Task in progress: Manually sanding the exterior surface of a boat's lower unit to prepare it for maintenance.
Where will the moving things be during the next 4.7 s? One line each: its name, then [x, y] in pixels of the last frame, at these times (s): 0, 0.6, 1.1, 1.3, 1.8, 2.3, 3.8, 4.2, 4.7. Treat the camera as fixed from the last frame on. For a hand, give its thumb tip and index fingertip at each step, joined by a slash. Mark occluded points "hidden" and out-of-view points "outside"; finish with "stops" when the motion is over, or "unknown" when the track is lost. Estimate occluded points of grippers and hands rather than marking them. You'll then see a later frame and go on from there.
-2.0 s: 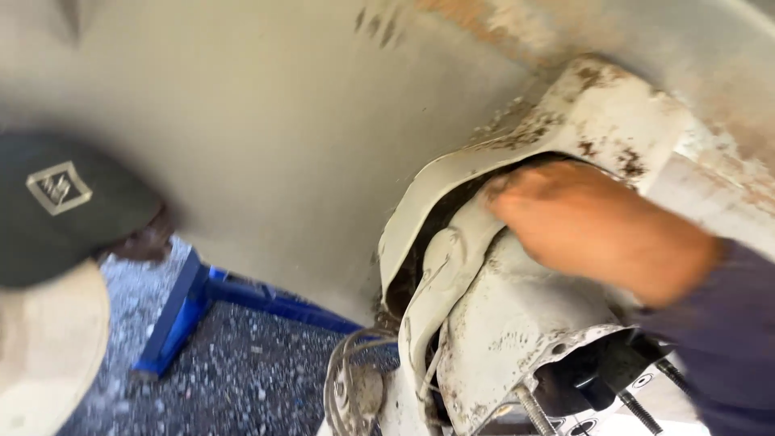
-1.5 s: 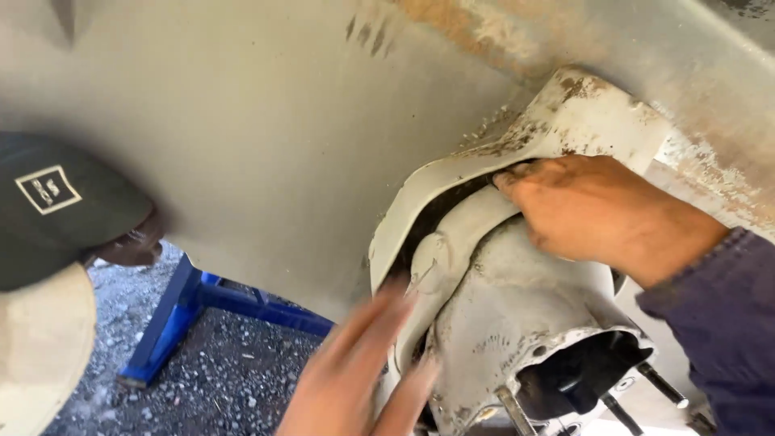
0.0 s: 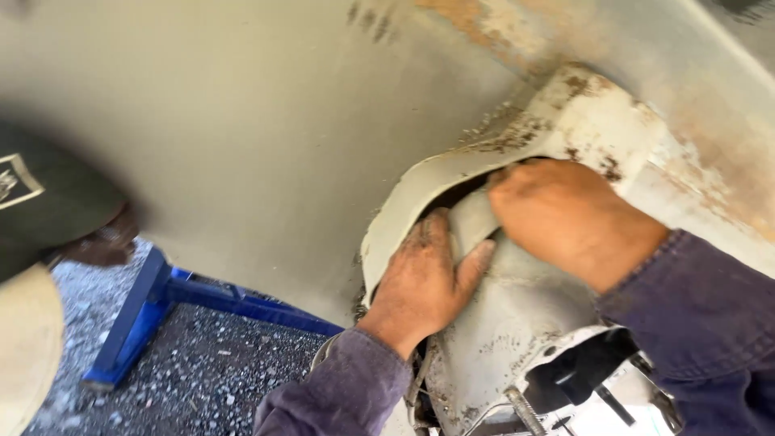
left hand: [491, 245]/[449, 212] [496, 245]/[455, 210] [495, 240]/[452, 212] [495, 240]/[452, 212] [493, 239]/[459, 202] [491, 247]/[459, 203] [492, 250]/[447, 192] stops
right hand: [534, 211]/[514, 207] [527, 202]/[513, 192] [530, 200]/[498, 195] [536, 212]/[492, 202] [539, 219]/[500, 212] [530, 216]/[508, 205] [532, 229]/[480, 209] [552, 223]/[497, 212] [587, 234]/[506, 191]

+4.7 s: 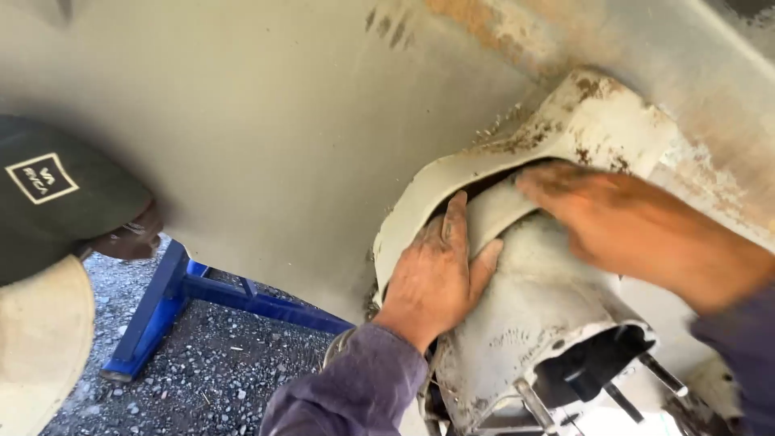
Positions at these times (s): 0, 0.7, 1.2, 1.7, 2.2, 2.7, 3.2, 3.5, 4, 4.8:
dark gray folded sandpaper: hidden [498, 208] [521, 173] [518, 184] [514, 195] [510, 206] [548, 182] [536, 193] [526, 215] [539, 230]
left hand: [499, 244]/[458, 193] [499, 245]/[464, 201] [497, 241]/[461, 200] [495, 242]/[461, 198] [498, 245]/[462, 200] [502, 247]/[467, 201] [500, 247]/[466, 202] [500, 247]/[467, 202] [503, 247]/[471, 201] [561, 231]/[541, 211]
right hand: [592, 232]/[512, 190] [540, 241]/[511, 203] [568, 222]/[513, 186] [544, 226]/[518, 222] [568, 243]/[508, 196] [552, 243]/[527, 196] [549, 250]/[538, 188] [558, 262]/[532, 206] [549, 269]/[534, 200] [565, 324]/[557, 245]

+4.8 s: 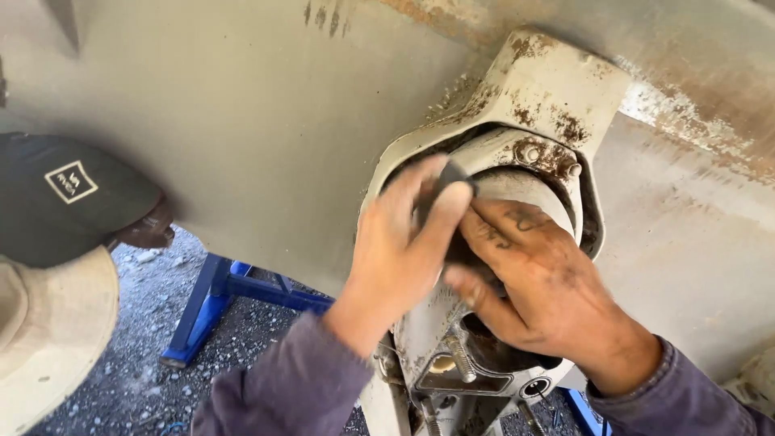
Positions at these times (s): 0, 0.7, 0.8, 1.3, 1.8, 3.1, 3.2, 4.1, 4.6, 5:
dark gray folded sandpaper: [446, 188] [482, 178] [492, 168] [491, 144] [509, 133] [505, 146] [503, 143] [502, 115] [485, 121] [492, 123]
left hand: [452, 184]/[457, 170] [485, 168]/[459, 147] [489, 157]/[484, 124] [499, 148]/[483, 147] [517, 149]/[501, 145] [509, 155]/[485, 156] [511, 148]/[481, 155] [516, 121]/[493, 116] [507, 135]/[469, 147] [501, 150]/[458, 168]
right hand: [452, 271]/[454, 198] [512, 293]/[539, 217] [512, 293]/[539, 217] [511, 288]/[538, 213] [523, 300]/[534, 215] [523, 296]/[557, 200] [523, 295]/[555, 198] [525, 292]/[553, 196] stops

